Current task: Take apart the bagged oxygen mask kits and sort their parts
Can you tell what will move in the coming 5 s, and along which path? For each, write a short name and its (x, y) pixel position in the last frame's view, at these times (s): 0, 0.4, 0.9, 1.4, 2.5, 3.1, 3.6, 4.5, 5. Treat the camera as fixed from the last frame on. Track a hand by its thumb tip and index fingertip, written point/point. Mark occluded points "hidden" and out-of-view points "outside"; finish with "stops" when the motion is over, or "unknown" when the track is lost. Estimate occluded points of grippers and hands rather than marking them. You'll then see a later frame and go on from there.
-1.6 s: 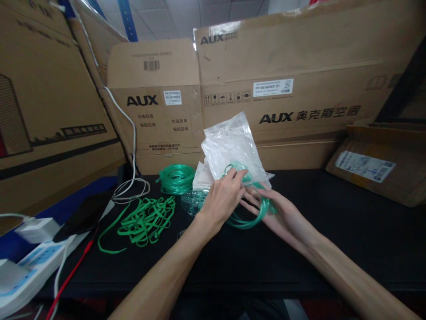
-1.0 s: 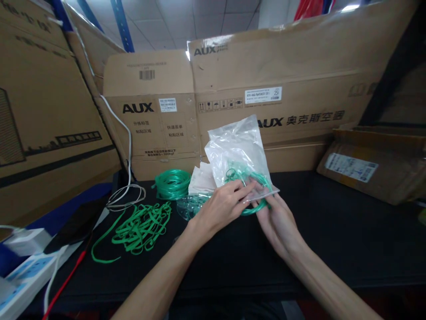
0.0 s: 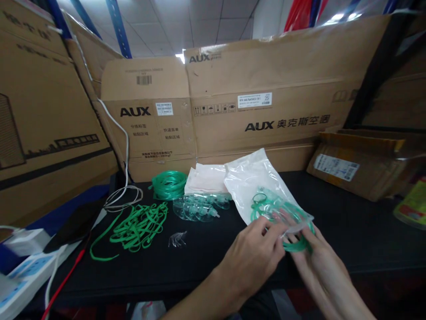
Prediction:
white and clear plastic pouch: (265, 191) (256, 204) (266, 196) (283, 207) (257, 194) (285, 202) (281, 193) (275, 187) (267, 190)
coiled green tubing with mask: (281, 219) (271, 227) (269, 212) (273, 203) (250, 187) (278, 198) (273, 190) (266, 185) (257, 187)
left hand: (279, 237)/(288, 229) (281, 229)/(277, 225) (302, 247)/(302, 238) (317, 273)/(295, 237) (248, 193)/(243, 187) (275, 215)/(275, 214) (279, 226)/(281, 230) (280, 228)/(281, 231) (280, 235)/(282, 234)
right hand: (297, 219)/(293, 210) (290, 233)/(285, 223) (285, 240)/(285, 231) unknown

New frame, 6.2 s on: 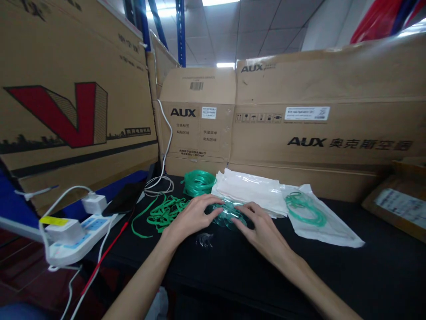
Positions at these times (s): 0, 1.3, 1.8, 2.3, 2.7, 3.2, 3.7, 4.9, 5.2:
clear green oxygen mask: (230, 212) (250, 208) (280, 192) (275, 189) (272, 188) (287, 185) (263, 247) (262, 257) (261, 257)
left hand: (222, 209)/(226, 204) (225, 212)/(228, 209) (225, 211)/(227, 209) (225, 210)/(227, 210) (225, 210)/(227, 209) (220, 209)/(224, 208) (209, 251)/(214, 233) (248, 257)/(253, 241) (248, 257)/(252, 241)
right hand: (235, 219)/(233, 210) (250, 206)/(250, 209) (283, 184)/(283, 191) (275, 184)/(277, 183) (271, 184)/(273, 183) (288, 177)/(285, 183) (268, 243)/(258, 246) (257, 255)/(253, 254) (256, 256)/(252, 253)

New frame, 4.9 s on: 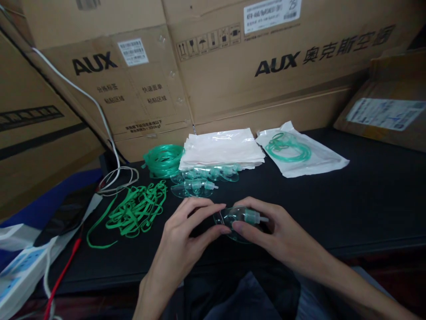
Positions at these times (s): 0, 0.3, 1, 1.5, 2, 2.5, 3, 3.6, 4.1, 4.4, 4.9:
clear green oxygen mask: (238, 222) (237, 223) (234, 223) (237, 206) (243, 201) (235, 198) (240, 213) (240, 219) (240, 217) (234, 218) (239, 206)
metal nose clip: (221, 218) (220, 218) (216, 217) (223, 192) (237, 192) (231, 195) (235, 197) (231, 209) (232, 211) (231, 204) (237, 195)
left hand: (223, 228)/(225, 209) (224, 228)/(225, 209) (214, 217)/(213, 211) (224, 192)/(227, 205) (237, 189)/(241, 199) (231, 193)/(238, 196) (231, 198)/(234, 201) (230, 213)/(227, 217) (230, 214)/(232, 216) (228, 204)/(228, 206) (236, 194)/(233, 192)
right hand: (231, 224)/(229, 223) (230, 225)/(227, 222) (229, 232)/(224, 220) (231, 214)/(229, 198) (244, 197)/(237, 187) (236, 202)/(234, 182) (247, 201)/(244, 207) (237, 207)/(236, 211) (237, 207)/(230, 206) (239, 210)/(228, 207) (244, 201)/(235, 193)

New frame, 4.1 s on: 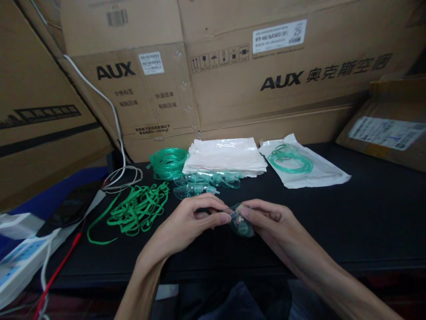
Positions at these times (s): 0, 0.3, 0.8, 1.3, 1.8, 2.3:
clear green oxygen mask: (241, 221) (236, 221) (241, 211) (242, 209) (241, 214) (241, 214)
metal nose clip: (234, 215) (233, 208) (239, 200) stops
left hand: (231, 218)/(233, 220) (230, 207)/(230, 210) (239, 198)/(236, 197) (237, 199)/(231, 188) (239, 207)/(233, 202) (239, 206)/(231, 202)
right hand: (239, 211)/(232, 210) (241, 214)/(230, 210) (246, 205)/(238, 198) (245, 204)/(241, 199) (241, 210)/(236, 203) (244, 209)/(236, 201)

